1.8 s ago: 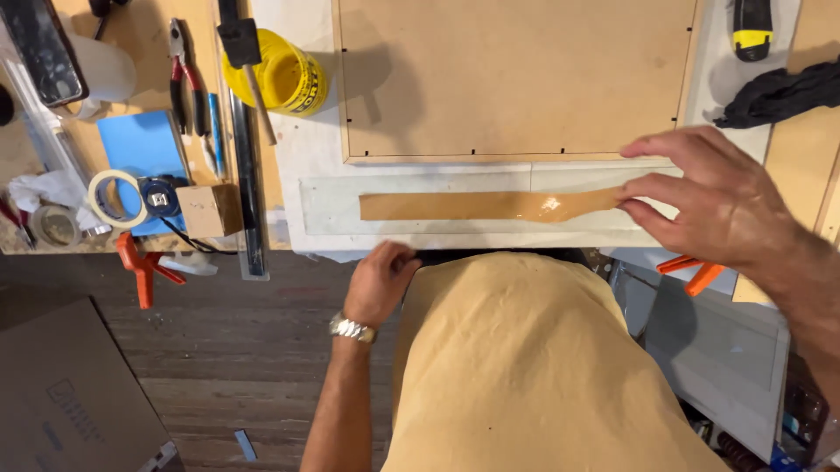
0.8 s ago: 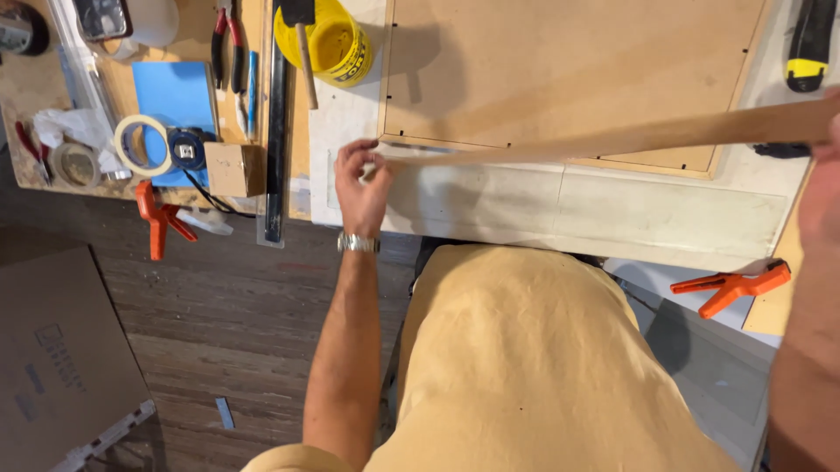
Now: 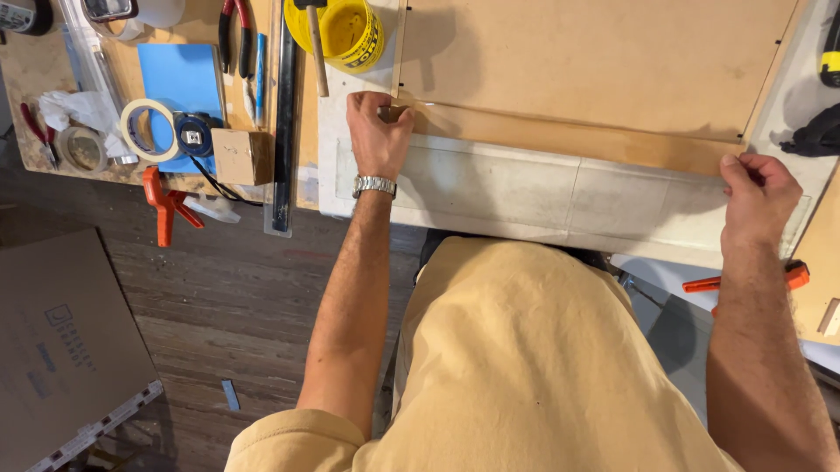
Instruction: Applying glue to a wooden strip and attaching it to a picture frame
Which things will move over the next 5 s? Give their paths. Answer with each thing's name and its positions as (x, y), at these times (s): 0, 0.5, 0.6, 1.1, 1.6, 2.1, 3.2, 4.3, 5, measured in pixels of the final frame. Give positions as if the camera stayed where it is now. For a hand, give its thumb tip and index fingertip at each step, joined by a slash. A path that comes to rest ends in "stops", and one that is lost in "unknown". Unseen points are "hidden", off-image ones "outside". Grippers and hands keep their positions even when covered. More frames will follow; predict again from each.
brown paper tape strip: (564, 138) (564, 138) (563, 138) (565, 141) (566, 141) (568, 142) (567, 142) (579, 144) (587, 141)
left hand: (405, 114)/(391, 106) (476, 169)/(442, 124) (475, 168)/(442, 123) (474, 169)/(443, 125) (477, 170)/(445, 125) (477, 171)/(448, 125) (467, 163)/(431, 120) (536, 200)/(523, 146) (609, 235)/(614, 175)
right hand: (727, 156)/(735, 160) (731, 159)/(741, 161) (733, 160)/(742, 163) (738, 163)/(746, 164) (746, 163)/(753, 167) stops

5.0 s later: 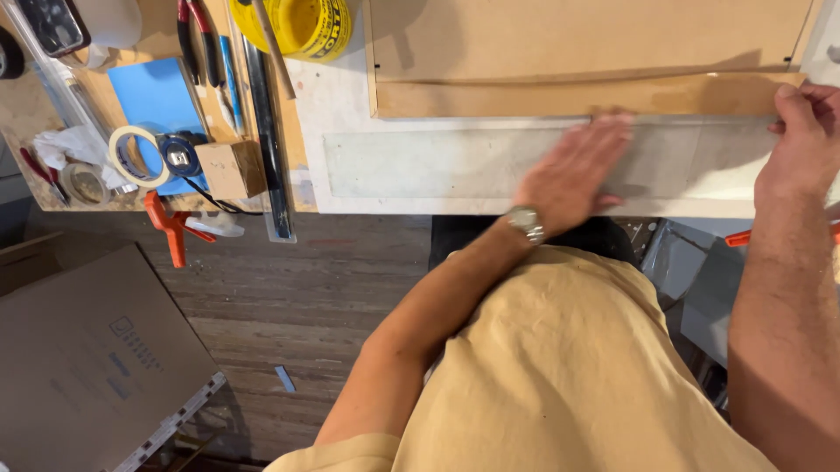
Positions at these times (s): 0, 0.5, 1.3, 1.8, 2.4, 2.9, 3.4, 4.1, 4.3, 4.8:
black cloth rag: hidden outside outside outside outside outside (821, 77) (716, 94) (548, 108) (604, 148)
left hand: (623, 202)/(623, 133) (582, 165)/(560, 102) (579, 165)/(560, 106) (681, 186)/(685, 114) (721, 195)/(750, 129) (769, 239)/(809, 195) (498, 246)/(502, 224) (357, 282)/(350, 255) (338, 276)/(335, 251) (319, 259)/(320, 237)
right hand: (786, 93)/(797, 92) (773, 90)/(780, 93) (775, 94)/(778, 91) outside outside outside unknown

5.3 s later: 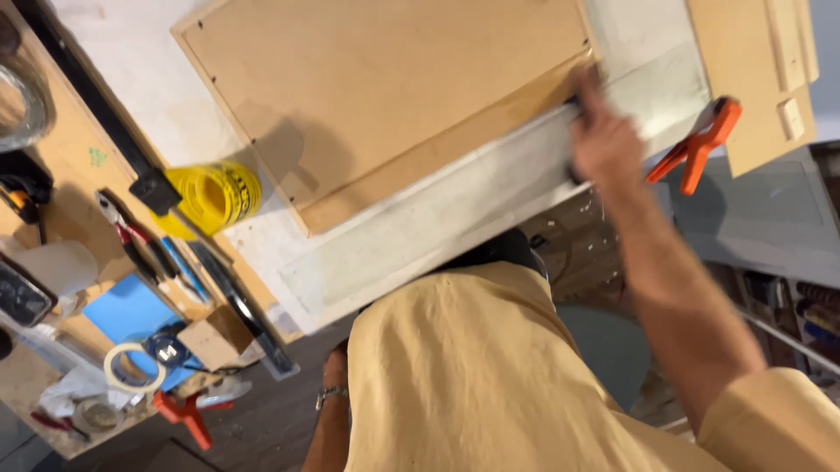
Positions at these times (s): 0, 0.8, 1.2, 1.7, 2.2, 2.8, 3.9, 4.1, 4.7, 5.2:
black cloth rag: (575, 131) (578, 130) (590, 124) (384, 224) (365, 230) (299, 265) (402, 231) (356, 251) (388, 229) (572, 140)
left hand: (354, 353)/(354, 341) (374, 348)/(373, 335) (374, 343)/(373, 331) (360, 380)/(360, 375) (323, 391)/(326, 377) (323, 380)/(322, 384) (332, 390)/(334, 373) (337, 386)/(339, 375) (349, 376)/(348, 364) (382, 363)/(380, 350)
right hand: (565, 133)/(559, 85) (557, 128)/(548, 96) (581, 135)/(581, 82) (409, 241)/(389, 195) (388, 235)/(370, 187) (324, 271)/(299, 229) (413, 235)/(408, 184) (372, 262)/(358, 214) (407, 245)/(383, 202) (571, 153)/(562, 99)

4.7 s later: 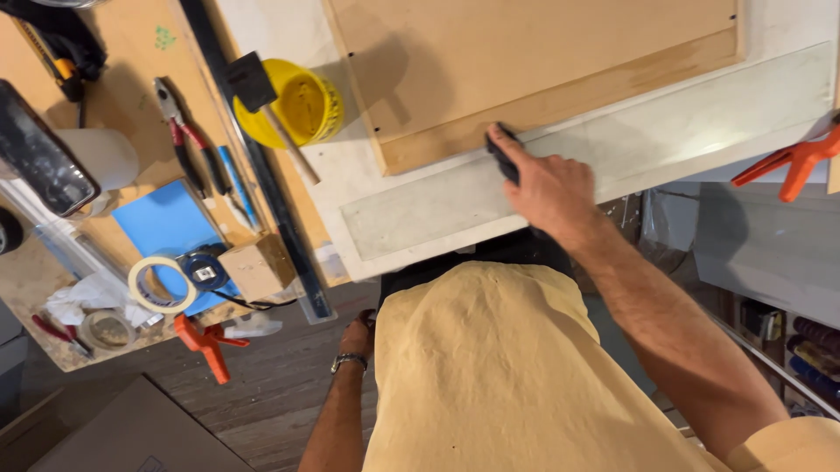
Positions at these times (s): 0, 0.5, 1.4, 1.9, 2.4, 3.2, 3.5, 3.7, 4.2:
black cloth rag: (503, 160) (712, 103) (555, 152) (414, 190) (416, 186) (636, 111) outside outside outside
left hand: (376, 322)/(374, 311) (415, 314)/(412, 301) (394, 330)/(391, 319) (373, 339)/(371, 328) (387, 327)/(384, 317) (514, 211)/(504, 153) outside outside outside
right hand: (511, 184)/(491, 132) (709, 114)/(714, 53) (553, 169)/(535, 115) (415, 208)/(386, 166) (417, 212)/(385, 175) (693, 73)/(643, 38) outside outside (618, 139)/(609, 156)

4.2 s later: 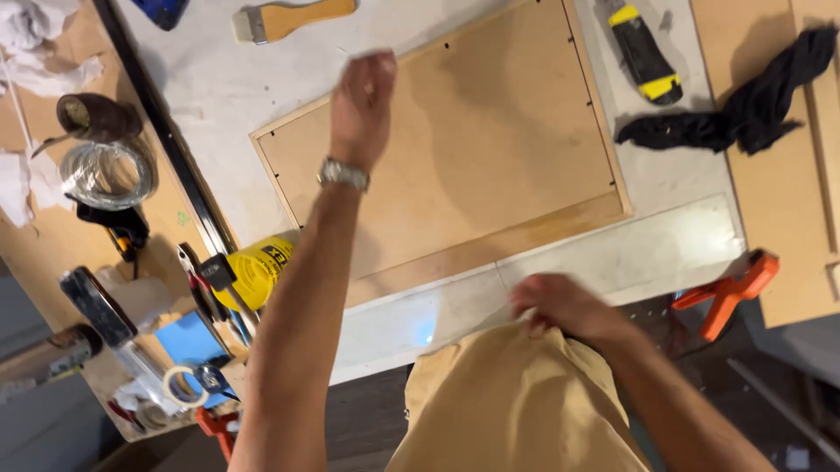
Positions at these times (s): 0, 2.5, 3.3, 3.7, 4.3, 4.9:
brown paper tape strip: (488, 248) (428, 57) (403, 66) (404, 49) hidden hidden
wooden picture frame with backing board: (446, 155) (489, 156) (445, 156) (438, 152) (362, 92) (275, 120)
left hand: (389, 68)/(394, 62) (484, 300)/(476, 315) (468, 286)/(468, 283) (453, 304)/(461, 272) (382, 218)/(389, 236) (175, 211)/outside
right hand: (519, 291)/(517, 301) (428, 49)/(466, 46) (396, 65)/(403, 46) unknown

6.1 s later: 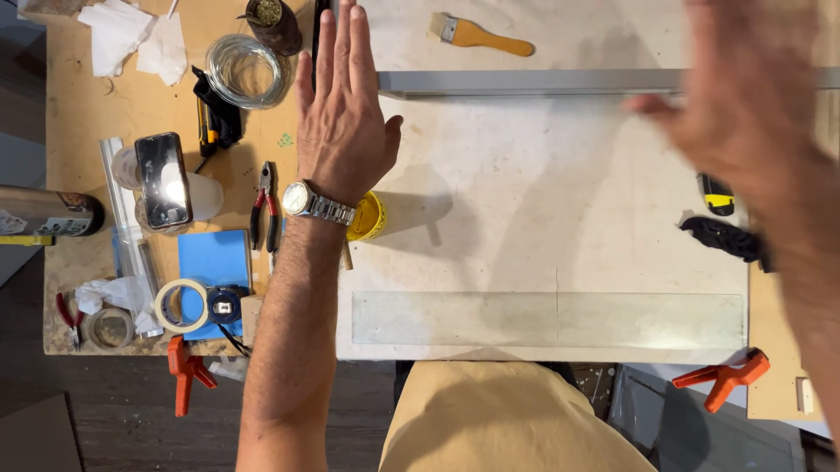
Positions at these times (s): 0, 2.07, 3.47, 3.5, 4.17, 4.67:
wooden picture frame with backing board: (577, 81) (555, 56) (548, 175) stops
left hand: (388, 121)/(354, 15) (493, 320)/(476, 323) (449, 351)/(433, 342) (449, 352)/(433, 342) (472, 353)/(463, 344) (496, 333)/(482, 305)
right hand: (625, 103)/outside (666, 54)/outside (564, 279)/(548, 217) (566, 278)/(549, 217) (647, 95)/(665, 59) (577, 115)/(568, 112)

